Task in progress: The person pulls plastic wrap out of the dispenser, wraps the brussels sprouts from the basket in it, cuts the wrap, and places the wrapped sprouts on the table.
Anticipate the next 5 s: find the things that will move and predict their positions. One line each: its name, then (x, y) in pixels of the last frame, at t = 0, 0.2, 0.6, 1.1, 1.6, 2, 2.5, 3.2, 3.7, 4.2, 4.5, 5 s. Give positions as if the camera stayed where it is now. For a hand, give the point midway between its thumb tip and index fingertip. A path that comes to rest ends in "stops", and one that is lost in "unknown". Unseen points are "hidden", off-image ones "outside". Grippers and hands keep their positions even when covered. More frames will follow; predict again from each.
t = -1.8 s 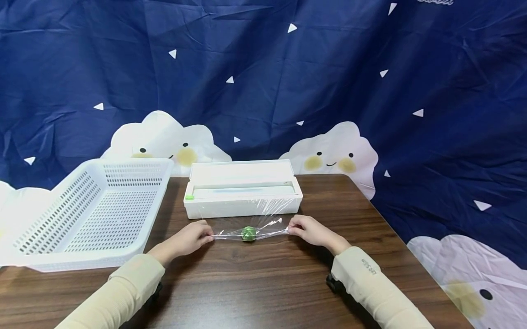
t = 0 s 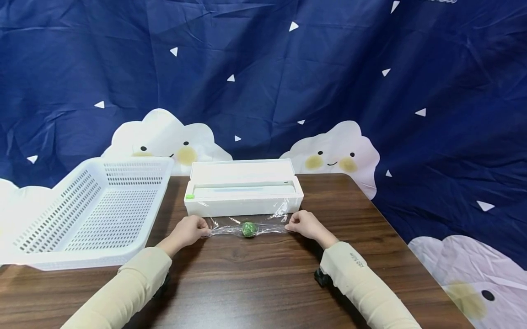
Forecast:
sheet of clear plastic wrap: (248, 227) (248, 227) (248, 227) (248, 227) (247, 226) (248, 224) (246, 226) (245, 226) (239, 228) (236, 229) (199, 224) (199, 224)
left hand: (215, 233) (213, 231) (219, 226) (239, 231) (238, 231) (238, 225) (236, 227) (235, 225) (222, 222) (217, 224) (204, 208) (198, 194)
right hand: (295, 228) (295, 229) (293, 224) (275, 232) (276, 227) (276, 222) (273, 227) (273, 228) (275, 227) (273, 222) (261, 212) (220, 196)

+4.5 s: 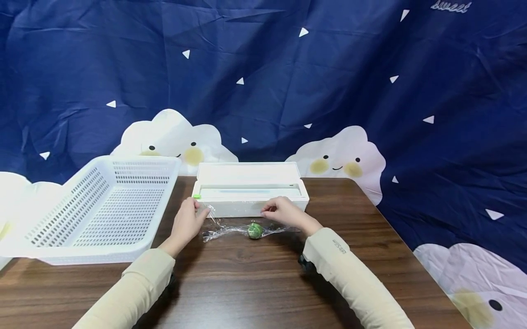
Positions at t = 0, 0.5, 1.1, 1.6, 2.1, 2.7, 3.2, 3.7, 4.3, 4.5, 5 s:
green slide cutter tab: (196, 196) (196, 196) (196, 196) (199, 195) (201, 196) (203, 195) (234, 196) (256, 195) (281, 195) (282, 195) (290, 195)
left hand: (210, 209) (205, 194) stops
right hand: (267, 214) (227, 197) (205, 196) (208, 196) (211, 196) (215, 196) (242, 195) (265, 195) (289, 196) (291, 196) (298, 196)

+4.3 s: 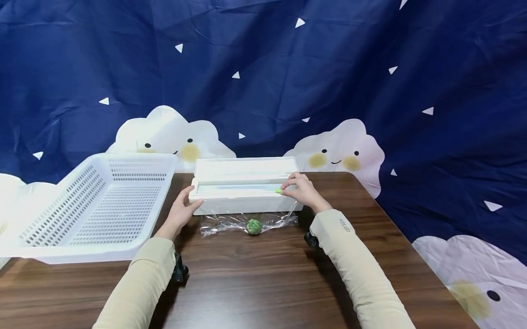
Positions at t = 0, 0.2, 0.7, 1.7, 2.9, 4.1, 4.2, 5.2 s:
green slide cutter tab: (279, 191) (280, 191) (288, 191) (299, 191) (303, 192) hidden hidden (303, 190)
left hand: (203, 192) (204, 192) (203, 192) (204, 193) (205, 193) (203, 204) (204, 204) (206, 212)
right hand: (287, 192) (289, 192) (296, 191) (309, 190) (307, 190) (306, 197) (306, 197) (311, 211)

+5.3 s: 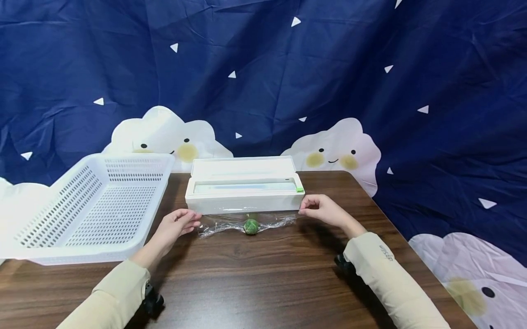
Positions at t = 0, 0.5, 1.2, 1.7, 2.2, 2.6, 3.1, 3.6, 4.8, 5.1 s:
sheet of clear plastic wrap: (248, 222) (248, 225) (248, 229) (249, 230) (249, 231) (251, 230) (250, 231) (250, 228) (251, 234) (250, 236)
left hand: (202, 213) (200, 219) (204, 238) (205, 238) (219, 224) (238, 220) (250, 223) (251, 227) (250, 233) (249, 234)
right hand: (307, 212) (308, 223) (309, 237) (309, 236) (296, 219) (278, 217) (265, 224) (261, 227) (263, 232) (263, 233)

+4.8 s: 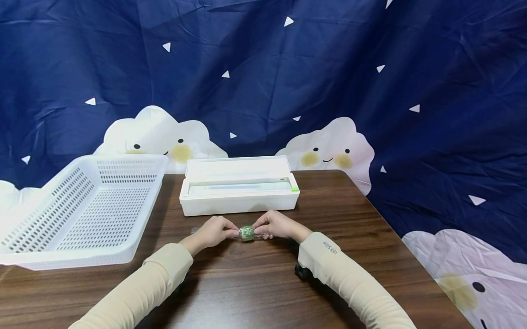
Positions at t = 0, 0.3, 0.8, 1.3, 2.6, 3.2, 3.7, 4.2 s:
left hand: (246, 233) (245, 234) (243, 232) (229, 240) (215, 242) (214, 237) (215, 233) (210, 228)
right hand: (259, 231) (259, 233) (261, 233) (268, 242) (282, 247) (287, 247) (287, 250) (285, 253)

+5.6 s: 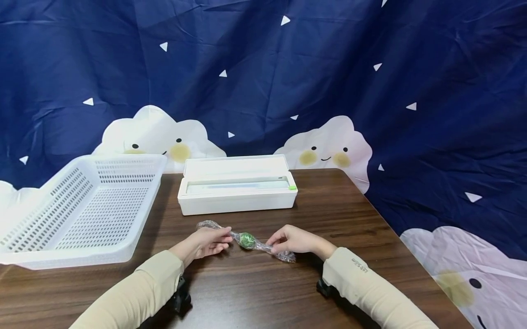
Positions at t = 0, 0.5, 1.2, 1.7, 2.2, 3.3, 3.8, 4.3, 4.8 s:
sheet of clear plastic wrap: (247, 240) (246, 241) (244, 241) (241, 242) (240, 238) (240, 231) stops
left hand: (238, 232) (238, 230) (237, 223) (238, 222) (240, 223) (243, 222) (243, 221) (248, 229) (247, 230)
right hand: (275, 249) (275, 250) (265, 253) (261, 258) (255, 253) (250, 236) (252, 232) stops

